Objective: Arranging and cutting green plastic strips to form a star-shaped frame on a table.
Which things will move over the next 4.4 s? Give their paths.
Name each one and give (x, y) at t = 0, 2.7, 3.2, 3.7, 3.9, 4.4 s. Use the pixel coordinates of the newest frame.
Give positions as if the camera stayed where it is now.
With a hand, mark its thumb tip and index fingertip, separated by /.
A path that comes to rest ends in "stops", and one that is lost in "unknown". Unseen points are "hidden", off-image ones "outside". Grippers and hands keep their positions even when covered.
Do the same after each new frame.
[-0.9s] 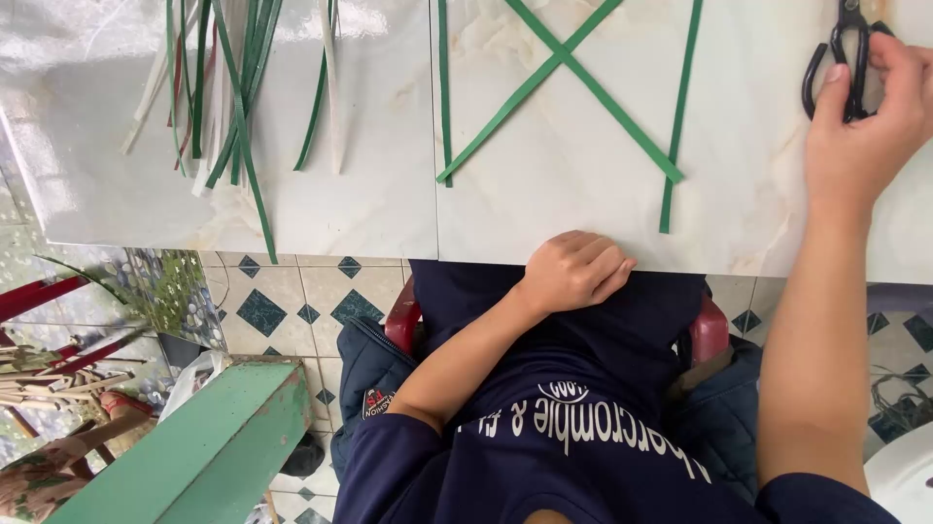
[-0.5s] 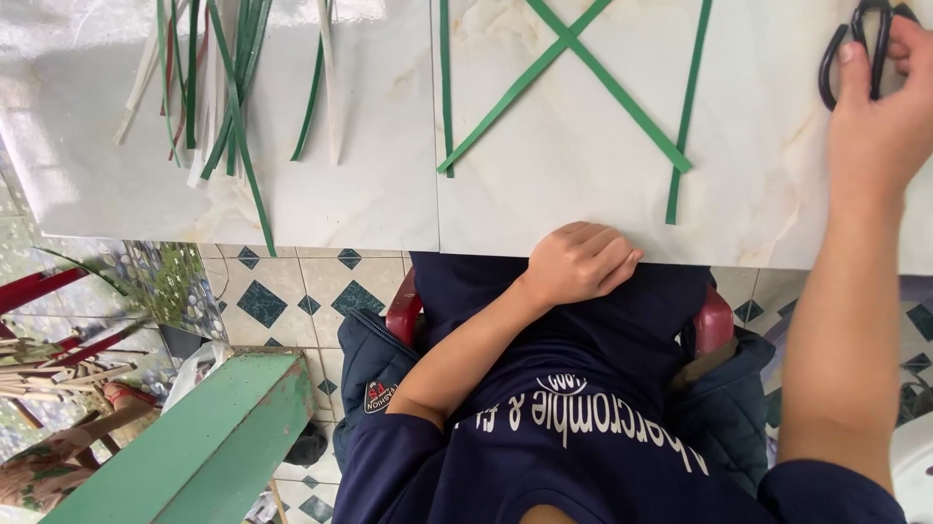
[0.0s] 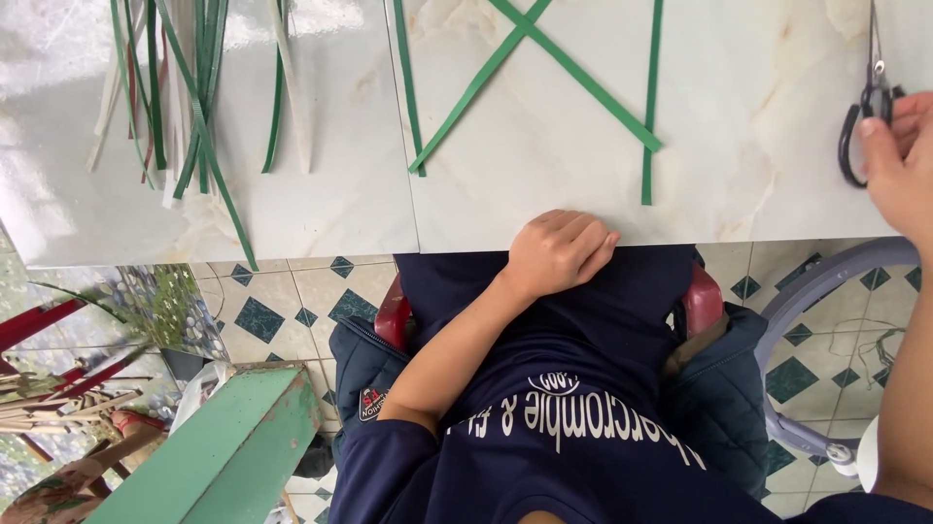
black scissors: (878, 96) hidden (822, 14) (819, 24) (815, 24) (902, 60)
dark green plastic strip: (652, 87) (598, 160) (540, 65) (550, 24) (554, 8) (578, 21)
long green plastic strip: (561, 58) (561, 58) (561, 58) (561, 58) (544, 11) outside
left hand: (612, 231)/(582, 249) (643, 9)/outside (619, 7)/outside unknown

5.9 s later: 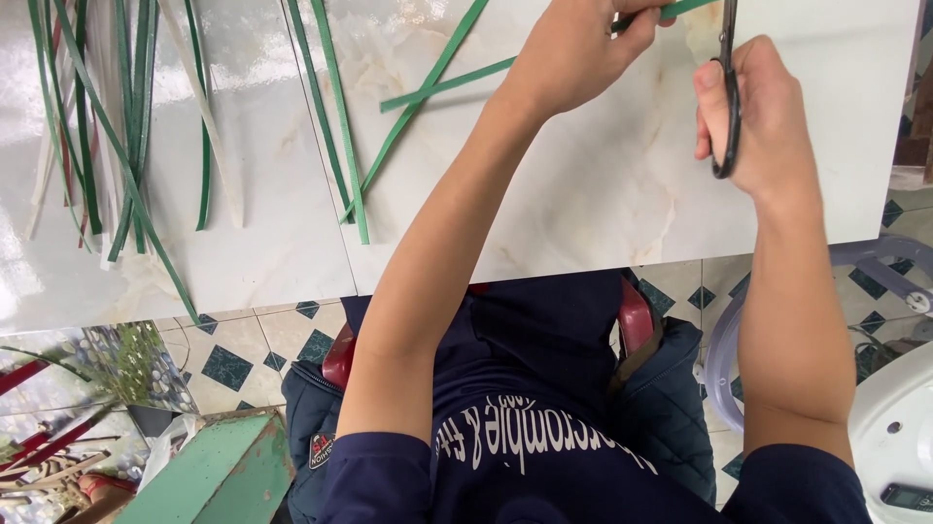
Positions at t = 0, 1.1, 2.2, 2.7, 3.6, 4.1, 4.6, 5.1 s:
black scissors: (726, 73) (740, 44) (719, 29) stops
dark green plastic strip: (503, 65) (457, 159) (514, 140) (580, 66) (554, 56) (544, 65) (548, 68) (552, 95)
long green plastic strip: (340, 102) (340, 102) (340, 102) (340, 102) (343, 122) (340, 125) (319, 128) (241, 158)
left hand: (641, 16)/(650, 39) outside/(596, 11) (476, 35)/(485, 61) (363, 210)/(341, 239) (373, 231)/(345, 252) (359, 229)/(343, 249) (313, 246)/(335, 261) (263, 263)/(300, 276)
right hand: (700, 62)/(720, 91) (721, 39)/(753, 40) (543, 147)/(535, 161) (586, 71)/(584, 31) (547, 52)/(547, 18) (541, 70)/(544, 29) (555, 87)/(551, 52) (560, 127)/(556, 95)

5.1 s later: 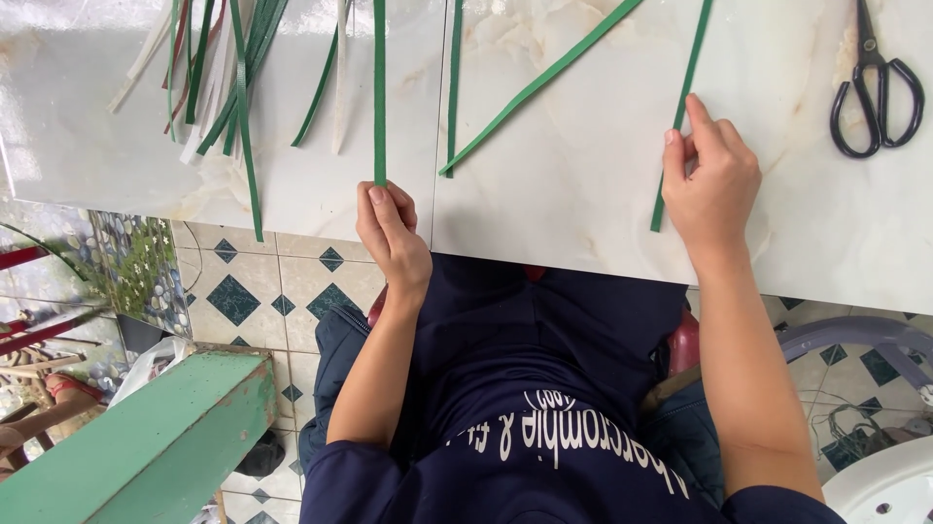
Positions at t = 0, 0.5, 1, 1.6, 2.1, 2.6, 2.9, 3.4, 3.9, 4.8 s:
dark green plastic strip: (684, 99) (684, 101) (747, 79) (758, 96) (752, 100) (689, 104) (673, 110) (655, 130) (657, 127) (730, 31)
dark green plastic strip: (455, 80) (455, 80) (455, 80) (447, 41) (445, 20) (653, 100) (668, 106) (654, 130) (656, 127) (727, 31)
long green plastic strip: (379, 80) (381, 79) (371, 76) (372, 53) stops
left hand: (373, 189)/(399, 212) (371, 180)/(393, 205) (365, 135)/(355, 160) (428, 83)/(432, 62) (426, 66)/(429, 57) (636, 158)/(635, 152) (646, 163)/(646, 155) (645, 150)/(651, 138) (652, 142)/(652, 139) (729, 58)/(733, 99)
right hand: (680, 133)/(689, 100) (683, 135)/(693, 107) (755, 140)/(765, 129) (749, 165)/(756, 152) (752, 167)/(751, 164) (673, 141)/(672, 146) (663, 143)/(661, 146) (660, 150)/(659, 145) (649, 158)/(658, 145) (623, 193)/(641, 198)

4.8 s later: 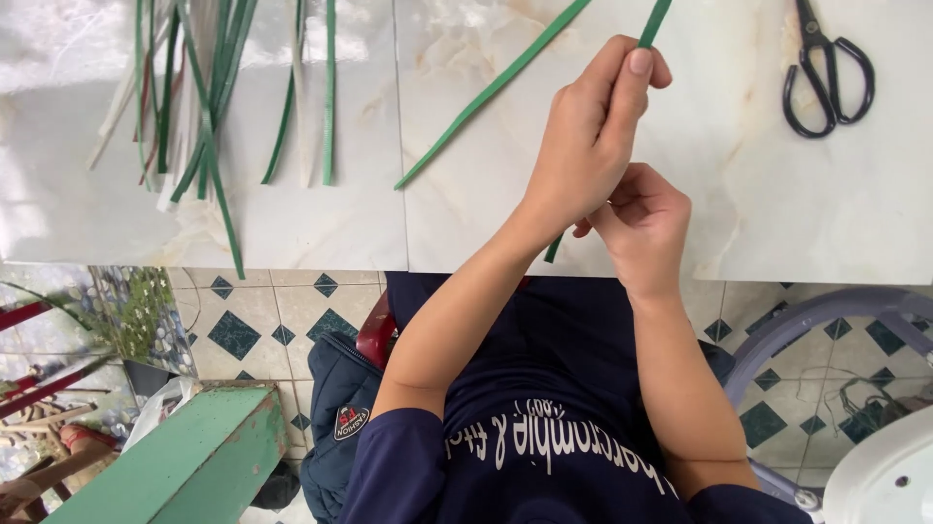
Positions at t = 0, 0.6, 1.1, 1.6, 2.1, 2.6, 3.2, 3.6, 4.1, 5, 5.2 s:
black scissors: (821, 55) (818, 44) (681, 185) (680, 161) (684, 157) (746, 90) (743, 54) (756, 82) (728, 79) stops
dark green plastic strip: (649, 32) (673, 102) (642, 95) (634, 111) (639, 110) (712, 33) (437, 122) (546, 37) (490, 168) (548, 147) (588, 99)
dark green plastic strip: (649, 32) (664, 106) (634, 97) (630, 113) (636, 111) (709, 35) (437, 122) (546, 37) (490, 168) (455, 145) (420, 41)
left hand: (641, 60)/(657, 97) (652, 112)/(622, 159) (620, 107)/(602, 151) (613, 119)/(582, 154) (610, 122)/(583, 142) (668, 55)/(652, 75) outside/(633, 18) (538, 49)/(551, 94) (508, 118)/(526, 151) (484, 168)/(491, 168) (415, 99)/(417, 92)
right hand: (579, 195)/(597, 198) (822, 78)/(843, 59) (673, 232)/(669, 185) (686, 202)/(659, 177) (659, 165)/(673, 177) (717, 84)/(730, 122) (711, 44)/(741, 75) (748, 106)/(770, 89) (730, 99)/(753, 79) (549, 190)/(548, 202) (583, 155)/(582, 141)

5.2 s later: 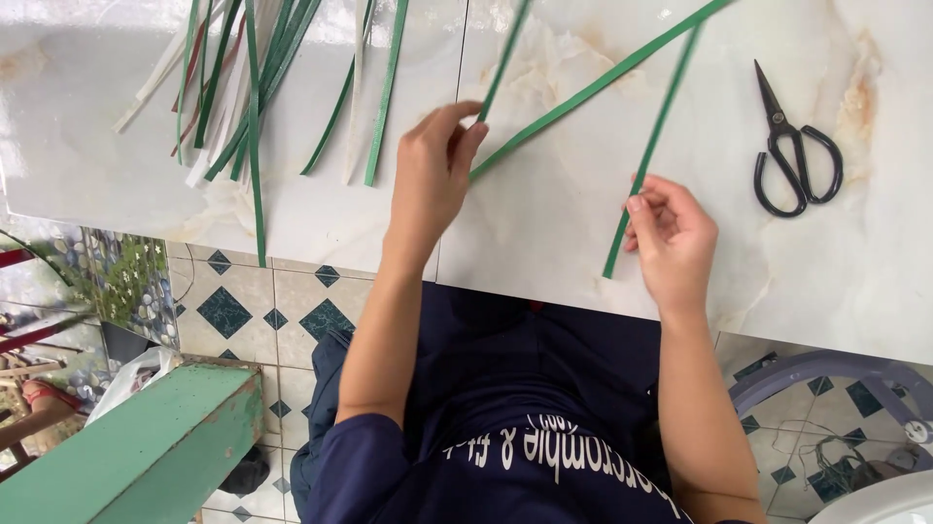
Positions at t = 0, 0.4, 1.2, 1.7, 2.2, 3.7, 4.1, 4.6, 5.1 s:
dark green plastic strip: (652, 146) (613, 109) (693, 149) (704, 106) (720, 88) (727, 114) stops
dark green plastic strip: (500, 65) (494, 46) (477, 62) (464, 74) (464, 74) (460, 90) (460, 91) (460, 99) (478, 86)
long green plastic strip: (589, 92) (589, 92) (589, 92) (640, 76) (648, 80) (611, 102) (594, 101) stops
left hand: (481, 120)/(483, 112) (497, 95)/(498, 72) (480, 139)/(475, 103) (542, 148)/(540, 162) (512, 176)/(553, 141) (455, 144)/(479, 120) (460, 148)/(480, 129) (462, 153)/(482, 136) (436, 147)/(453, 123)
right hand: (635, 198)/(636, 184) (621, 149)/(621, 131) (693, 187)/(697, 166) (701, 134)/(705, 113) (720, 134)/(719, 110) (512, 184)/(509, 166) (503, 165)/(502, 168) stops

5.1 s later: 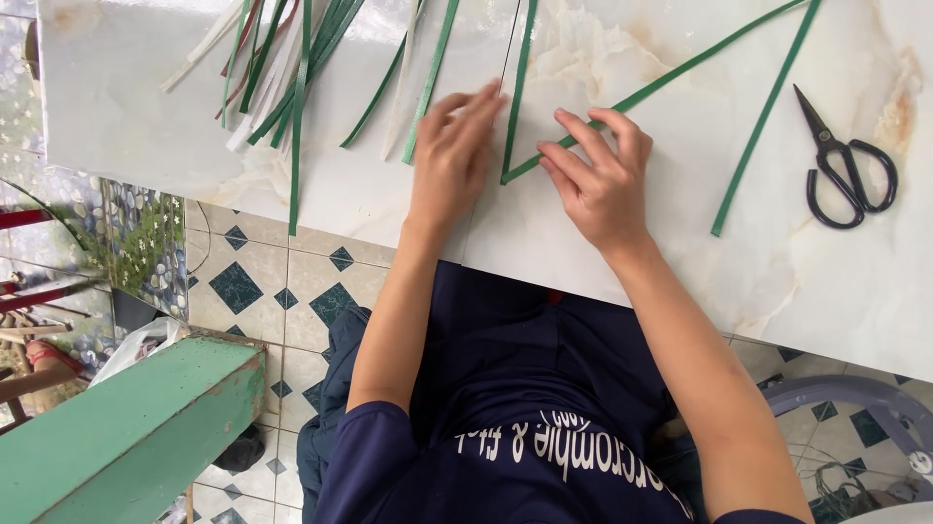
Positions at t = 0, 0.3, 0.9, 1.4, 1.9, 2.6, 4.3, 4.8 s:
long green plastic strip: (433, 73) (449, 40) (683, 136) (664, 147) (670, 91) (660, 108) stops
left hand: (480, 125)/(502, 102) (425, 82)/(426, 65) (507, 112)/(531, 113) (588, 65)/(602, 79) (541, 67)/(542, 24) (551, 105)/(549, 64) (538, 96)/(547, 55) (418, 60)/(397, 36)
right hand: (546, 148)/(543, 148) (562, 168)/(554, 156) (768, 236)/(775, 220) (708, 191)/(678, 177) (687, 129)/(680, 121) (674, 132)/(667, 117) unknown

